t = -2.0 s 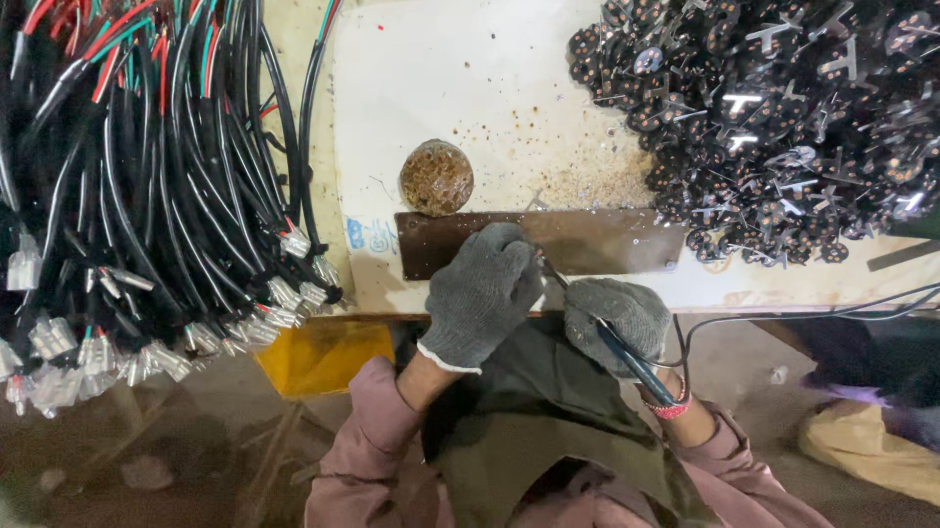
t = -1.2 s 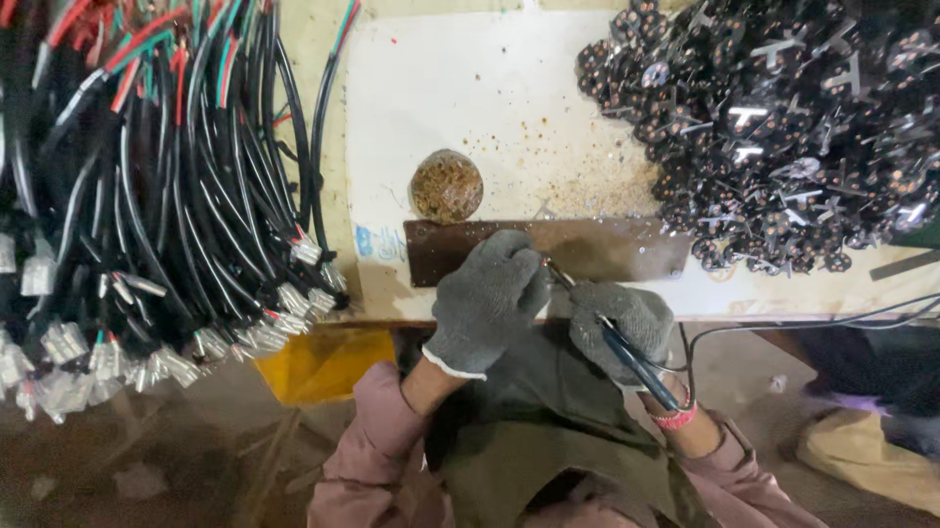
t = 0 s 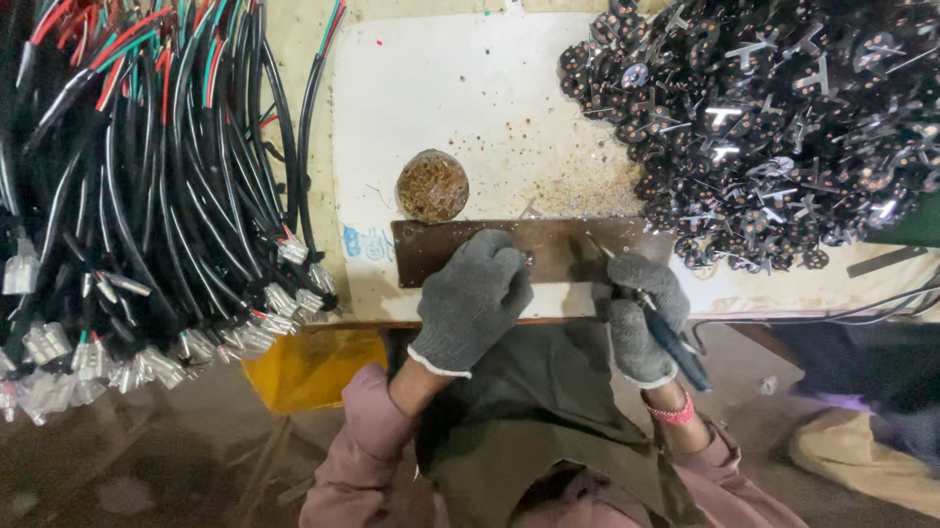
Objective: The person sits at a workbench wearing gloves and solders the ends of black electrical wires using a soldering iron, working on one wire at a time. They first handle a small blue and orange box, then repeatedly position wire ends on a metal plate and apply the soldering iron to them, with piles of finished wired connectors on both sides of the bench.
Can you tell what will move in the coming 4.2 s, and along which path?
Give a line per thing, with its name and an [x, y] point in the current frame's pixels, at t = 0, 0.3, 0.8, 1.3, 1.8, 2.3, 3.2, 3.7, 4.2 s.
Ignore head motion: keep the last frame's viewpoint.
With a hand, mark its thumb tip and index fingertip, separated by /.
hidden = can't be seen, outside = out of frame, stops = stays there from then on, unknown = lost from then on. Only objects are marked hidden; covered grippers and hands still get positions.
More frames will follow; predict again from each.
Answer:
soldering iron with blue handle: [651, 315] [618, 323] [645, 329] [625, 255] [617, 285] [596, 299] [555, 328] [567, 316] [622, 287]
black cable with red and green leads: hidden hidden [489, 259] [488, 258] [487, 256] [486, 256] [493, 260] [485, 293] hidden
small round black contact disc: hidden hidden [585, 200] [571, 217] [558, 233] [545, 249] [547, 245] [546, 238] [546, 232]
left hand: [515, 275]/[509, 267] [478, 270]/[471, 273] [479, 264]/[477, 263] [478, 261]/[479, 261] [480, 261]/[479, 260] [480, 261]/[479, 262] [482, 259]/[482, 263] [480, 305]/[467, 278] [436, 205]/[394, 166]
right hand: [619, 303]/[619, 282] [596, 289]/[599, 270] [603, 270]/[621, 267] [576, 214]/[606, 189] [578, 249]/[593, 237] [560, 270]/[567, 246] [548, 301]/[551, 274] [532, 287]/[560, 267] [587, 263]/[611, 249]

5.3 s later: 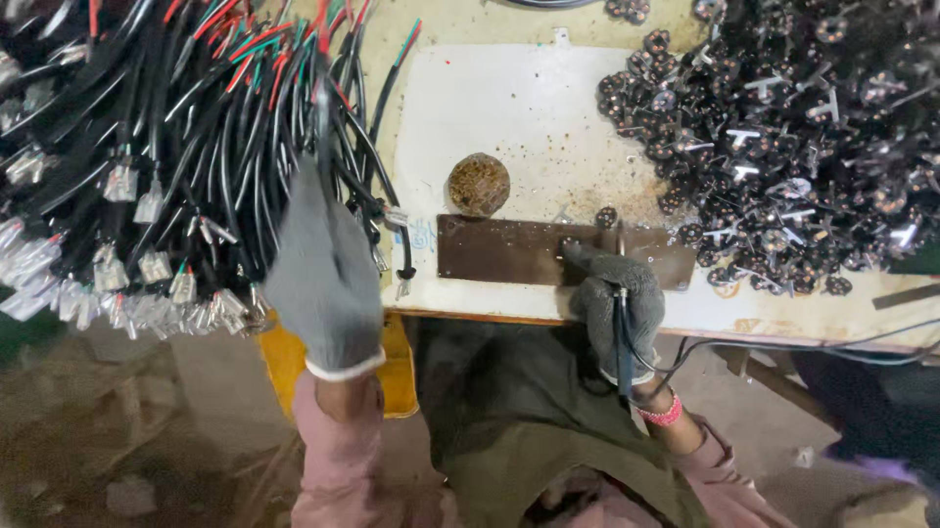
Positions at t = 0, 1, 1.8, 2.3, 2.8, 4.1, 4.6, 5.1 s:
soldering iron with blue handle: [621, 315] [625, 344] [610, 355] [623, 339] [619, 310] [613, 352] stops
black cable with red and green leads: [323, 147] [505, 317] [503, 320] [501, 316] [452, 284] [433, 319] stops
small round black contact disc: [567, 246] [566, 244] [566, 244] [566, 244] [566, 244] [539, 250] stops
left hand: [377, 228]/[368, 206] [525, 317]/[526, 304] [523, 321]/[525, 308] [518, 300]/[515, 295] [480, 263]/[471, 257] [538, 286]/[530, 278] [542, 279]/[534, 276] [542, 279]/[534, 272]
right hand: [590, 283]/[602, 270] [582, 324]/[604, 300] [545, 334]/[575, 301] [575, 305]/[605, 290] [571, 288]/[601, 268] [578, 333]/[584, 313] stops

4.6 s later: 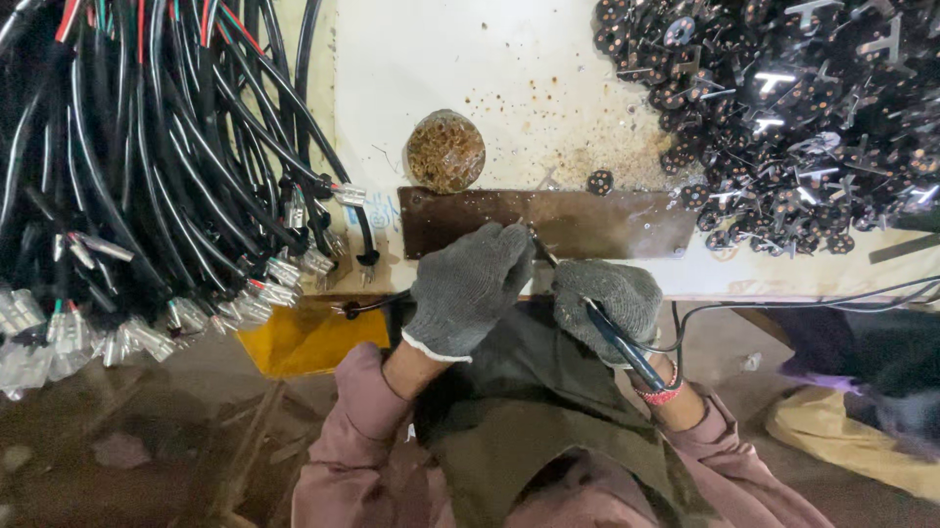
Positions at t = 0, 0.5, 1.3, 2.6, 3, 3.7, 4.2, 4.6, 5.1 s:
soldering iron with blue handle: [598, 314] [600, 310] [606, 308] [688, 344] [596, 282] [561, 317] [599, 304] stops
black cable with red and green leads: [408, 295] [409, 293] [409, 293] [390, 296] [406, 289] [412, 295] [414, 298] [496, 287] [490, 287]
small round black contact disc: [526, 230] [528, 232] [530, 234] [507, 249] [523, 238] [522, 233] [520, 232] [513, 239] [499, 238]
left hand: [526, 248]/[517, 245] [525, 247]/[517, 239] [526, 251]/[520, 246] [506, 245]/[499, 251] [517, 243]/[504, 250] [520, 246]/[503, 248] [519, 245]/[501, 247] [514, 287]/[515, 261] [512, 271]/[511, 266]
right hand: [559, 294]/[567, 277] [564, 295]/[570, 278] [565, 292]/[568, 273] [639, 311]/[636, 287] [615, 322]/[610, 304] [536, 292]/[540, 277] [545, 287]/[571, 263] [543, 280]/[576, 250] [550, 276]/[586, 261]

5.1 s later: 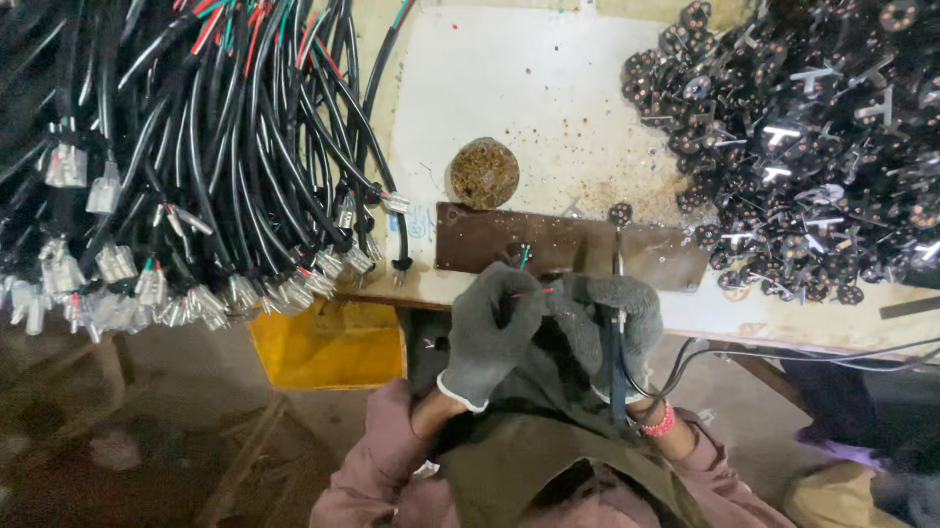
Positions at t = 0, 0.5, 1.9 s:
soldering iron with blue handle: [617, 330] [639, 319] [594, 314]
black cable with red and green leads: [505, 305] [423, 256] [535, 270]
small round black contact disc: [520, 254] [412, 184] [555, 252]
left hand: [528, 292]/[527, 286] [455, 224]/[448, 220] [532, 278]/[531, 258]
right hand: [564, 301]/[600, 289] [590, 283]/[622, 268] [547, 286]/[569, 259]

